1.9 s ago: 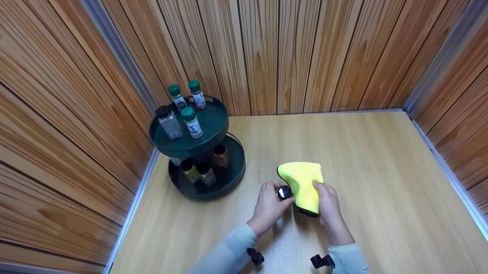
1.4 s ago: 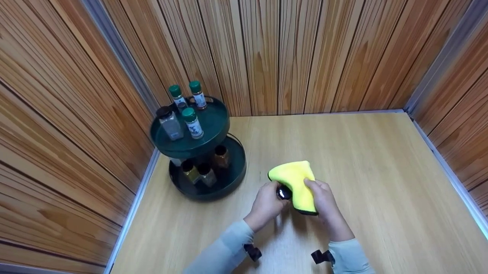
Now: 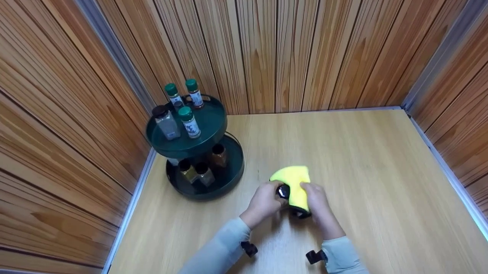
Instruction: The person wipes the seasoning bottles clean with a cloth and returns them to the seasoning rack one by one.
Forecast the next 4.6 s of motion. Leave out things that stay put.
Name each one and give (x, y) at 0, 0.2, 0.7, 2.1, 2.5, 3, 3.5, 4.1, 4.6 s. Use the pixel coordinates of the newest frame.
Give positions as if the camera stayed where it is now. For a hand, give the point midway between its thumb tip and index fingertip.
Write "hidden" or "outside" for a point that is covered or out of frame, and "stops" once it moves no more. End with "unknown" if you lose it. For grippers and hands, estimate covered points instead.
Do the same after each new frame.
small black-capped glass spice jar: (284, 193) (283, 193) (283, 195) (283, 193) (283, 193) (282, 193) (282, 193) (281, 186) (287, 184)
left hand: (288, 196) (288, 196) (290, 193) (289, 195) (289, 195) (289, 195) (290, 194) (289, 186) (291, 180)
right hand: (304, 185) (304, 188) (315, 180) (305, 182) (303, 186) (304, 185) (305, 187) (309, 185) (309, 184)

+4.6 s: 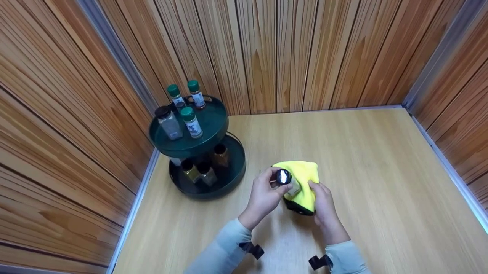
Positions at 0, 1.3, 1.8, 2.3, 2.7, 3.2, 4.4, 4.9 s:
small black-capped glass spice jar: (288, 182) (290, 180) (289, 177) (287, 177) (289, 178) (288, 176) (274, 174) (256, 168)
left hand: (292, 179) (293, 177) (291, 173) (290, 173) (291, 174) (291, 172) (279, 171) (261, 163)
right hand: (310, 183) (320, 178) (315, 179) (322, 178) (319, 176) (317, 178) stops

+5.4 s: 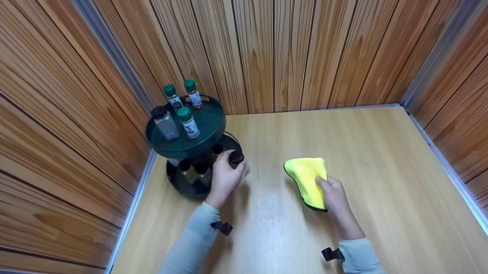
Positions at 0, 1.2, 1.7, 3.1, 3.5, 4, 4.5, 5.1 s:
small black-capped glass spice jar: (239, 163) (228, 161) stops
yellow cloth with black trim: (308, 180) (309, 179) (311, 179) (314, 177) (313, 178) (310, 178) (301, 183) (297, 189)
left hand: (244, 158) (233, 158) stops
right hand: (318, 179) (319, 177) (321, 178) (323, 176) (322, 178) (319, 180) (309, 184) (303, 191)

